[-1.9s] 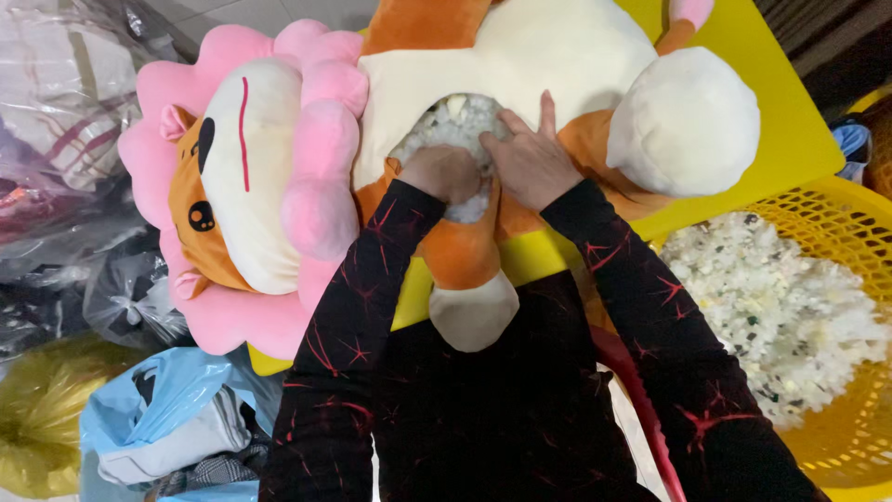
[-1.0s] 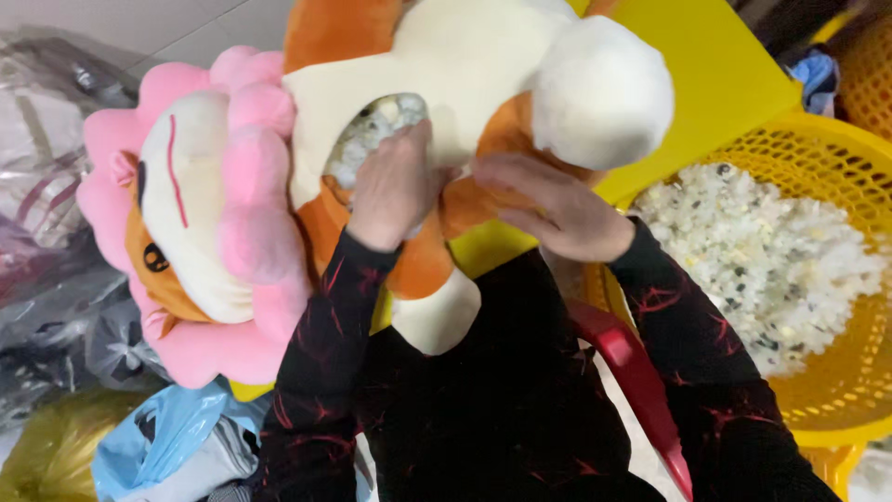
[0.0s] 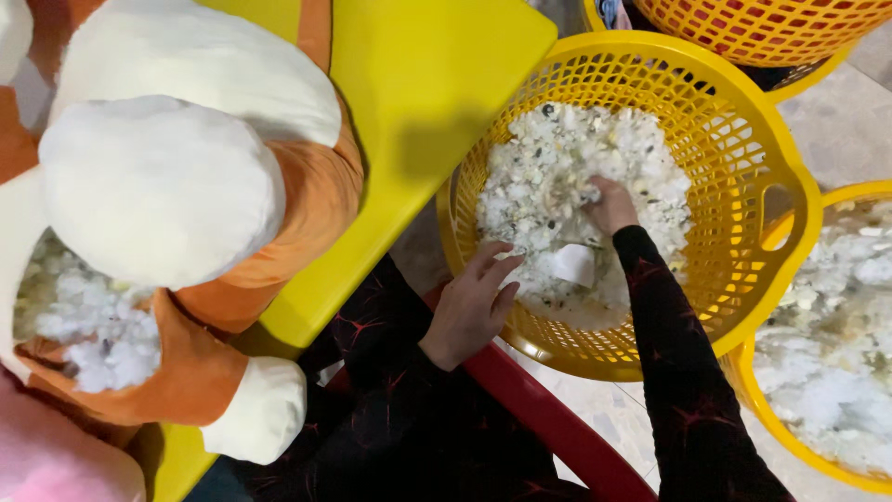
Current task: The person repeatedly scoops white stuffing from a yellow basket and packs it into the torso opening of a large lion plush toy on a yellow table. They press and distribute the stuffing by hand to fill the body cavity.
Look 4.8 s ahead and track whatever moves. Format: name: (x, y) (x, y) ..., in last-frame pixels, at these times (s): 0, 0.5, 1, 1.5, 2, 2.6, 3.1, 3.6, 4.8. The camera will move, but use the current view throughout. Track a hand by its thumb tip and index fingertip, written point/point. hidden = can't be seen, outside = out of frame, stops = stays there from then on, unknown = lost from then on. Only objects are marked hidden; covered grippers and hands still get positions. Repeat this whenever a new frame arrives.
lion plush toy with pink mane: (105, 244) (105, 244) (105, 244) (105, 244) (78, 229) (120, 206) (129, 202) (132, 212) (120, 243)
handful of white stuffing: (592, 188) (636, 167) (586, 188) (459, 277) outside (32, 238) (47, 234) hidden hidden
left hand: (515, 288)/(520, 259) (566, 234)/(526, 198) (528, 215)/(520, 206) (445, 317)/(457, 268) outside (66, 278)/(58, 261) (30, 279)/outside (40, 285)/outside outside
right hand: (582, 205)/(590, 177) (651, 195)/(663, 161) (617, 212)/(683, 160) (498, 318)/(475, 227) (37, 272)/outside (86, 242)/(8, 225) (130, 276)/(121, 248) (140, 213)/(84, 204) (126, 210)/(58, 175)

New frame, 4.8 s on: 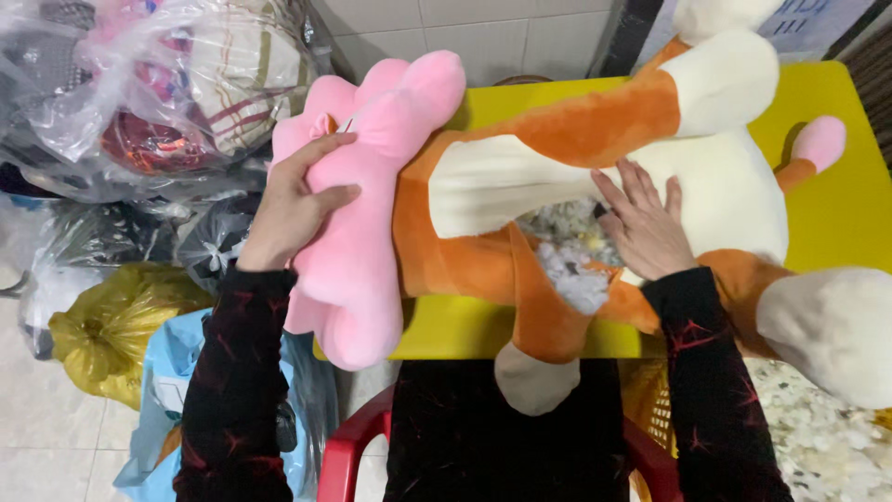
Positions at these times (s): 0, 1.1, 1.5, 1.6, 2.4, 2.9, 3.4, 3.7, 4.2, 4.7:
lion plush toy with pink mane: (530, 209) (558, 202) (556, 196) (553, 189) (546, 198) (546, 199) (557, 209) (570, 210) (556, 217) (564, 212)
left hand: (350, 196)/(346, 143) (591, 209)/(612, 158) (560, 179)/(550, 87) (565, 162)/(536, 80) (551, 237)/(544, 182) (535, 231)/(539, 188) (567, 293)/(582, 258) (628, 340)/(622, 275) (584, 316)/(577, 285) (604, 289)/(607, 218)
right hand: (604, 220)/(600, 172) (678, 230)/(725, 183) (581, 232)/(648, 154) (592, 208)/(639, 135) (554, 236)/(557, 217) (568, 240)/(569, 211) (630, 321)/(629, 291) (630, 335)/(653, 282) (651, 300)/(648, 275) (656, 330)/(662, 289)

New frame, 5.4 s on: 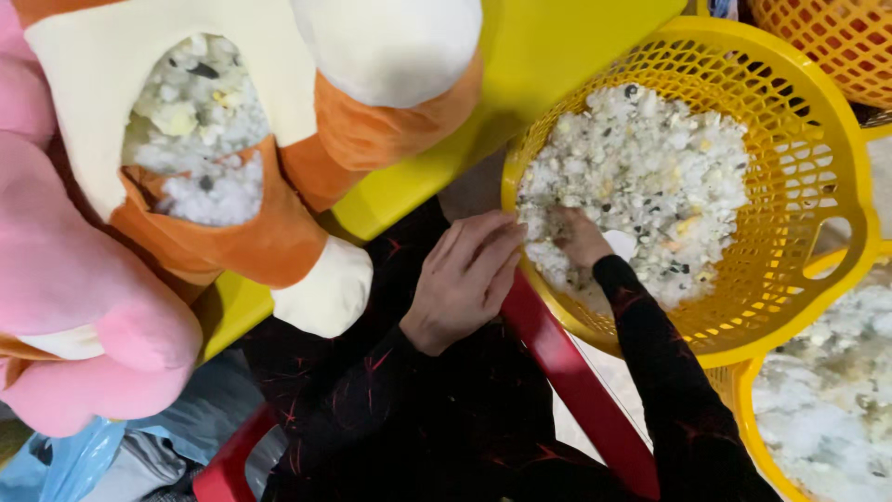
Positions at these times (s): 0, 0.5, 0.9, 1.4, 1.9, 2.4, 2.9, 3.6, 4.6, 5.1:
lion plush toy with pink mane: (174, 125) (174, 125) (174, 125) (174, 125) (177, 121) (190, 104) (181, 103) (197, 106) (203, 100) (208, 100)
handful of white stuffing: (546, 226) (588, 214) (637, 199) (541, 189) (144, 108) (155, 113) (156, 131) (184, 120) hidden hidden
left hand: (515, 253)/(522, 227) (544, 266)/(552, 239) (625, 237)/(609, 183) (545, 267)/(520, 165) (153, 131)/(98, 79) (161, 146)/(152, 117) (101, 151)/(86, 130) (213, 178)/(205, 158) (233, 136)/(204, 88) (198, 123)/(44, 41)
right hand: (554, 242)/(554, 204) (539, 256)/(526, 237) (644, 188)/(644, 175) (534, 212)/(558, 165) (168, 100)/(136, 75) (182, 145)/(122, 98) (202, 128)/(177, 125) (228, 150)/(246, 135) (305, 145)/(269, 101) (226, 106)/(200, 73)

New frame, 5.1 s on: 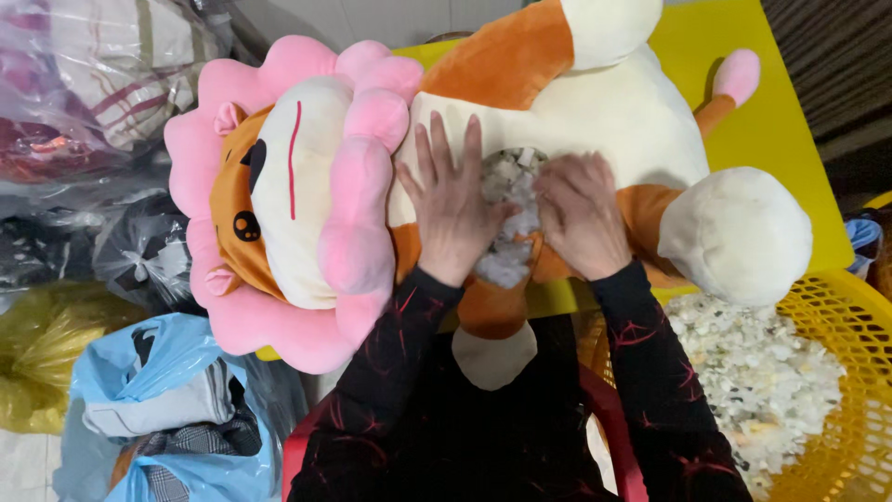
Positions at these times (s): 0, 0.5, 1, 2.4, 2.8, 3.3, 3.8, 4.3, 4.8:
lion plush toy with pink mane: (481, 174) (470, 178) (457, 184) (458, 185) (451, 185) (449, 179) (474, 183) (482, 182) (472, 181)
left hand: (511, 210)/(470, 125) (441, 149)/(448, 80) (453, 193)/(434, 142) (455, 188)/(434, 151) (449, 195)/(440, 157) (453, 199)/(444, 160) (542, 253)/(532, 184) (568, 247)/(590, 165) (558, 207)/(552, 183)
right hand: (532, 206)/(529, 177) (548, 156)/(557, 89) (487, 243)/(478, 200) (524, 289)/(522, 246) (475, 232)/(479, 213) (495, 237)/(506, 223) (877, 343)/(858, 299) (697, 259)/(672, 239) (692, 263)/(705, 224)

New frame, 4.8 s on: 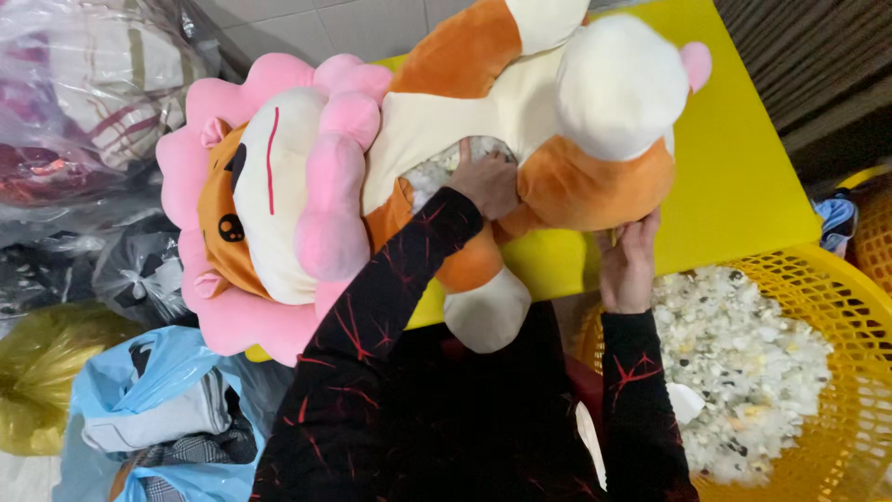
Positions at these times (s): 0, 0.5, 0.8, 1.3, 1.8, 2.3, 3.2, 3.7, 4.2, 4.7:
lion plush toy with pink mane: (432, 167) (432, 173) (378, 172) (363, 139) (396, 154) (414, 123) (379, 165) (405, 174) (449, 188) (446, 182)
left hand: (516, 189)/(511, 168) (476, 215)/(485, 160) (424, 219)/(311, 156) (373, 134)/(296, 87) (414, 123)/(397, 127) (447, 86)/outside (424, 103)/(413, 77) (491, 114)/(483, 26) (578, 277)/(605, 197) (535, 97)/(548, 77)
right hand: (635, 224)/(647, 190) (564, 196)/(668, 130) (389, 121)/(373, 55) (471, 109)/(514, 58) (467, 120)/(487, 113) (491, 124)/(520, 61) (471, 94)/(468, 68) (566, 119)/(592, 57) (739, 97)/(720, 83) (633, 250)/(602, 196)

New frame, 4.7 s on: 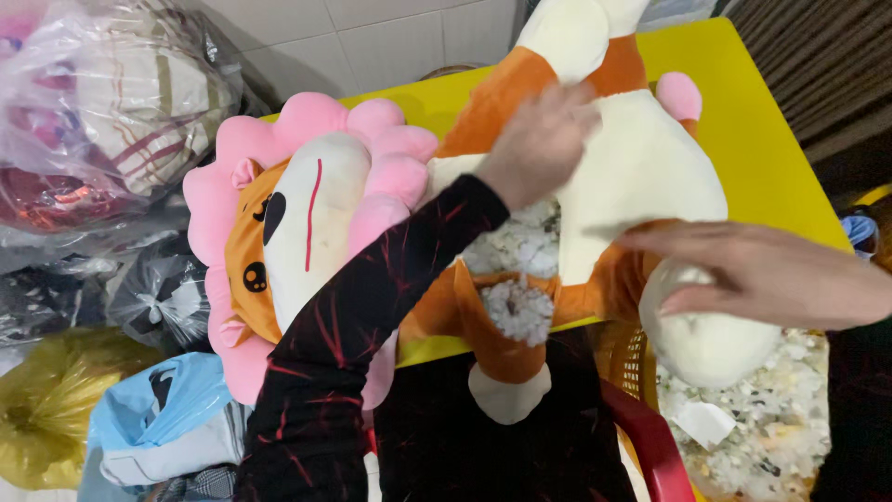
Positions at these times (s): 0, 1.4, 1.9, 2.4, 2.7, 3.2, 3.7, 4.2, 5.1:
lion plush toy with pink mane: (481, 223) (493, 224) (477, 218) (484, 213) (482, 211) (477, 218) (474, 221) (464, 220) (456, 206)
left hand: (578, 141)/(593, 121) (525, 88)/(509, 74) (506, 146)/(472, 72) (449, 135)/(423, 147) (456, 102)/(440, 74) (496, 192)/(476, 123) (486, 186)/(464, 120) (459, 164)/(416, 111) (468, 157)/(457, 121)
right hand: (680, 301)/(643, 239) (759, 257)/(749, 228) (659, 235)/(653, 174) (592, 190)/(603, 145) (580, 150)/(604, 102) (515, 176)/(530, 125) (522, 190)/(535, 123) (511, 186)/(499, 124) (495, 119)/(505, 92)

